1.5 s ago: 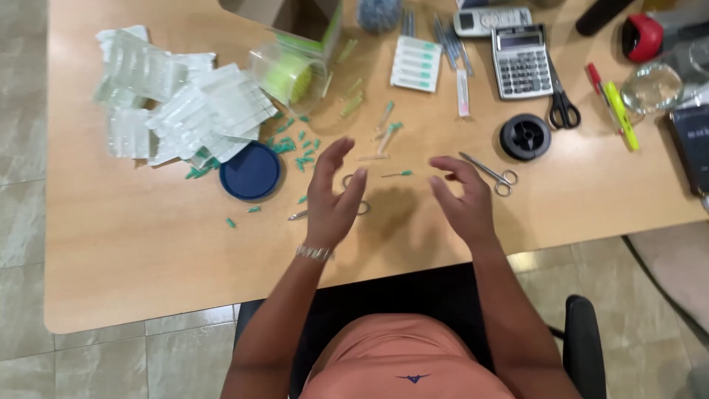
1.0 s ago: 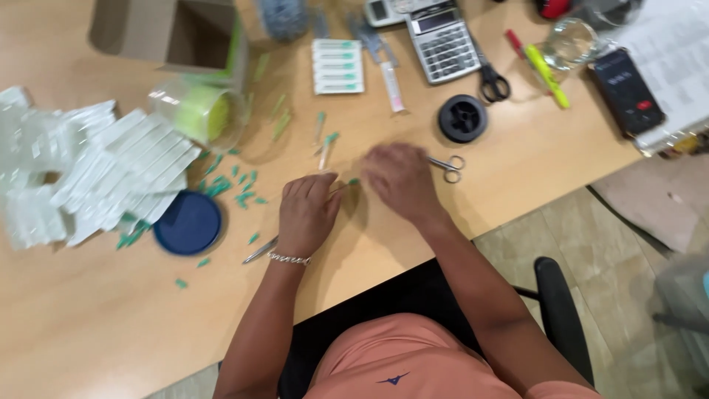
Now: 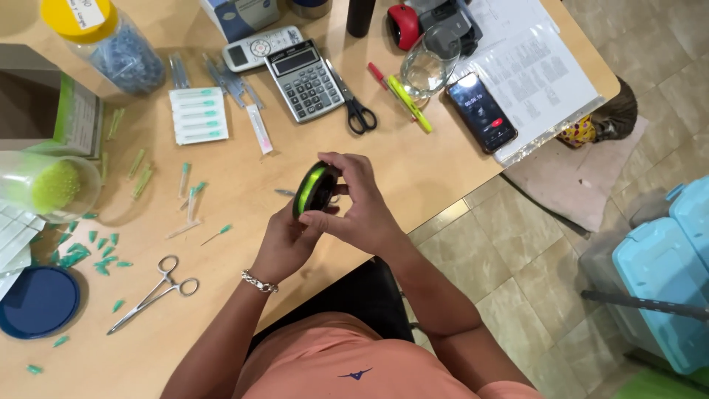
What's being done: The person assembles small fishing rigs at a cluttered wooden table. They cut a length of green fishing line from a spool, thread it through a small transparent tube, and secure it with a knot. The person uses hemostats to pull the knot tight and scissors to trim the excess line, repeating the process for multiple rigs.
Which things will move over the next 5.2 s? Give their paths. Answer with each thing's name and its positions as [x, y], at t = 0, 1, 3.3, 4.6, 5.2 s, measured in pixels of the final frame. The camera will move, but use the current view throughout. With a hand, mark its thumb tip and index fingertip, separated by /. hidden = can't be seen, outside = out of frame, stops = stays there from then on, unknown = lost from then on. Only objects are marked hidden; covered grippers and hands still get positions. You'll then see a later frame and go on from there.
black spool of green fishing line: [316, 191] [355, 221] [296, 157] [323, 151] [323, 151]
small steel scissors: [287, 193] [287, 193] [287, 193] [319, 205] [324, 202]
length of thin green fishing line: hidden [309, 224] hidden [289, 186] [293, 184]
left hand: [325, 217]/[328, 198] [274, 214]/[289, 215] [289, 201]/[256, 162] [285, 190]/[288, 186] [284, 190]/[286, 187]
right hand: [302, 220]/[324, 154] [356, 194]/[329, 185] [288, 174]/[313, 149] [339, 217]/[334, 199] [313, 205]/[321, 224]

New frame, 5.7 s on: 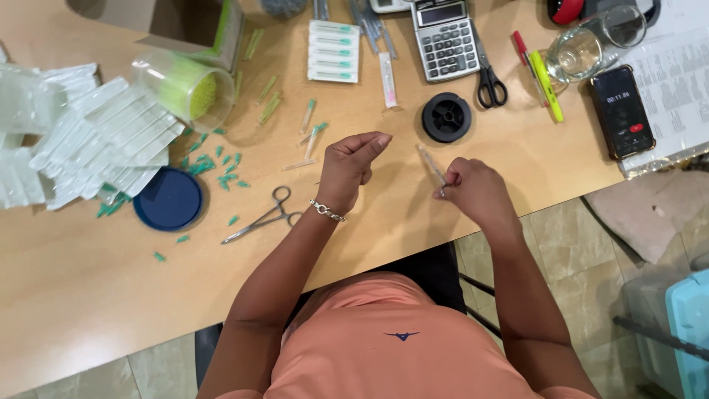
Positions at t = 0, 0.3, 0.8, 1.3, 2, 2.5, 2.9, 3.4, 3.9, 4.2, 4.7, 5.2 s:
needle with green hub: [317, 183] [317, 183] [317, 183] [290, 167] [248, 143] [247, 146] [245, 147] [244, 148] [247, 148] [251, 148] [241, 146] [271, 150]
length of thin green fishing line: [392, 137] [372, 246] [353, 179] [335, 116] [281, 153] [278, 158] [276, 160] [276, 159] [272, 157] [275, 156] [276, 158] [290, 155]
left hand: [387, 140]/[387, 135] [374, 169]/[377, 166] [320, 175]/[316, 161] [323, 167]/[324, 161] [251, 144]/[246, 136] [254, 145]/[248, 140] [252, 145]/[245, 142] [252, 144]/[245, 143] [255, 144]/[248, 143] [257, 145]/[251, 143] [248, 145]/[237, 139] [274, 152]/[242, 132]
right hand: [438, 197]/[451, 188] [404, 185]/[409, 171] [526, 82]/[514, 82] [343, 77]/[355, 86] [298, 153]/[293, 156] [296, 155]/[292, 160] [296, 156]/[290, 161] [296, 156]/[291, 161] [285, 156]/[281, 160] [278, 160]/[280, 153] [284, 160]/[289, 157] [293, 170]/[297, 147]

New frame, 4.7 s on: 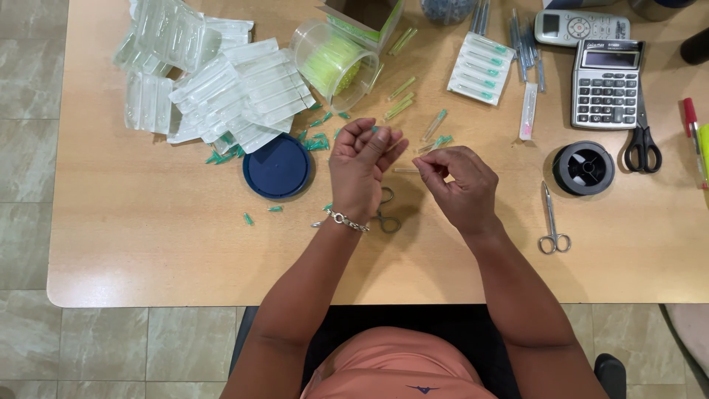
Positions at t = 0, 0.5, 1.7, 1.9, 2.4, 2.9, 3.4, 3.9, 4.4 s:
needle with green hub: [377, 131] [406, 143] [427, 167] [426, 166] [429, 171] stops
length of thin green fishing line: [408, 153] [422, 154] [429, 188] [427, 190] [429, 202] [430, 203] [429, 194] [432, 159] [433, 158]
left hand: [383, 131]/[372, 123] [409, 146]/[380, 118] [430, 170]/[428, 158] stops
right hand: [417, 158]/[425, 155] [422, 170]/[434, 148] [587, 106]/[586, 113] [569, 110]/[576, 108] [451, 131]/[453, 132] [444, 141]/[447, 136] [449, 135]/[450, 131] [436, 143]/[437, 143] [437, 141]/[437, 143]

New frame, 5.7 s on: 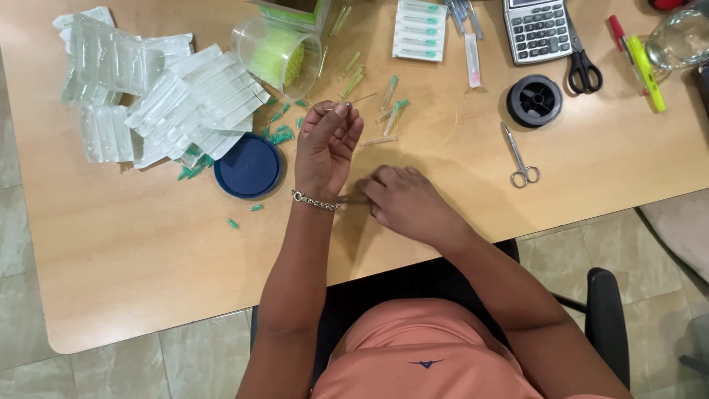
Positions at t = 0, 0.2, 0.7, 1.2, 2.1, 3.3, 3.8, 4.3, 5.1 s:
steel hemostat clamp: [351, 199] [366, 203] [387, 168] [373, 137] [377, 139] [375, 140] [387, 152] [385, 190] [386, 191]
needle with green hub: [353, 102] [355, 101] [361, 100] [359, 95] [363, 95] [359, 101] [360, 99] [370, 99] [367, 107]
length of thin green fishing line: [443, 116] [443, 116] [414, 100] [387, 84] [385, 80] hidden hidden [388, 81] [434, 97]
left hand: [342, 107]/[336, 107] [343, 108]/[338, 108] [349, 104]/[343, 108] [350, 103]/[344, 104] [354, 101]/[354, 102] [357, 105]/[354, 106] [351, 102]/[353, 100] [355, 106]/[361, 106] [356, 110]/[357, 110]
right hand: [371, 204]/[365, 186] [397, 211]/[386, 186] [374, 218]/[384, 194] [366, 180]/[376, 178] [369, 180]/[380, 177] [361, 176]/[380, 170] [379, 204]/[382, 181] [409, 216]/[403, 172] [518, 81]/[514, 88]

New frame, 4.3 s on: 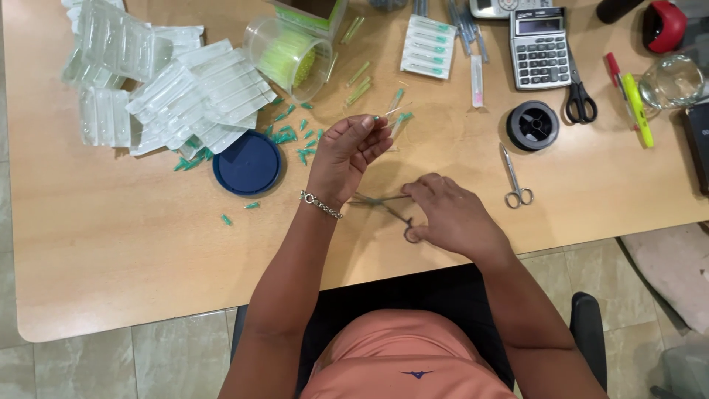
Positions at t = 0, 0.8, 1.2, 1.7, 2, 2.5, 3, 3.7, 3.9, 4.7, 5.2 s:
needle with green hub: [383, 115] [380, 123] hidden hidden hidden hidden hidden [387, 134] [386, 136] stops
length of thin green fishing line: [403, 100] [447, 119] hidden hidden hidden [374, 127] [374, 123] [388, 131] [386, 132] stops
left hand: [369, 121]/[374, 121] [369, 125]/[370, 125] [204, 95]/[211, 92] [196, 105]/[190, 98] [279, 134]/[280, 144] [369, 137]/[363, 123] [362, 135]/[364, 134] [383, 137]/[384, 137] [382, 137]/[382, 136] [387, 142]/[385, 140] [386, 144]/[385, 141]
right hand: [410, 233]/[408, 189] [529, 112]/[526, 119] [614, 95]/[607, 93] [576, 86]/[582, 90] [465, 80]/[460, 72] [381, 121]/[385, 124] [378, 122]/[383, 110] [388, 120]/[415, 111] [388, 123]/[415, 111] [389, 119]/[411, 108] [387, 124]/[406, 110]

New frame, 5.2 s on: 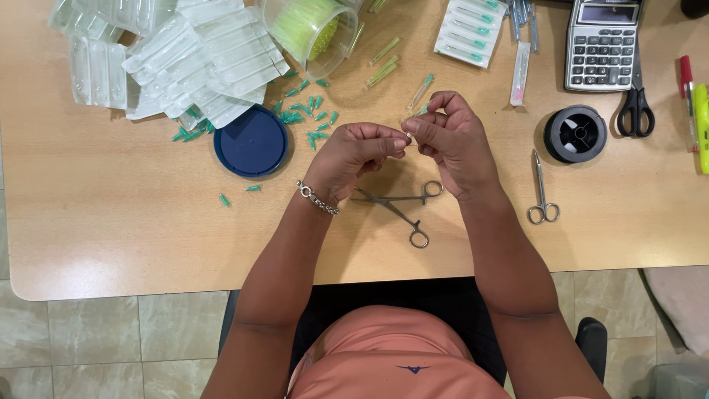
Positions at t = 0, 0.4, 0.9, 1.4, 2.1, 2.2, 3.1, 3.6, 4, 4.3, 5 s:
steel hemostat clamp: [397, 206] [397, 206] [397, 206] [397, 206] [397, 206] [397, 206] [397, 206] [397, 206] [397, 207] [405, 208] [398, 143]
needle with green hub: [408, 141] [407, 141] [408, 142] [408, 142] [408, 142] [408, 142] [409, 142] [397, 132] [399, 125] [399, 124] [387, 113]
length of thin green fishing line: [409, 136] [409, 135] [412, 132] [412, 134] [410, 136] [410, 136] [412, 134] [434, 132] [452, 131] [461, 132] [454, 121]
left hand: [404, 145]/[404, 140] [402, 146]/[403, 141] [403, 146]/[403, 141] [404, 148]/[404, 143] [403, 146]/[403, 142] [403, 147]/[403, 142] [403, 147]/[404, 142] [393, 135]/[394, 132] [391, 132]/[392, 128] [390, 130]/[391, 124] [384, 120]/[382, 112]
right hand: [408, 121]/[432, 106] [410, 119]/[436, 105] [416, 115]/[440, 102] [414, 118]/[441, 105] [410, 122]/[438, 108] [411, 119]/[440, 107] [415, 117]/[444, 106] [411, 155]/[425, 136] [424, 238]/[425, 202] [436, 229]/[433, 209] [417, 184]/[383, 175]

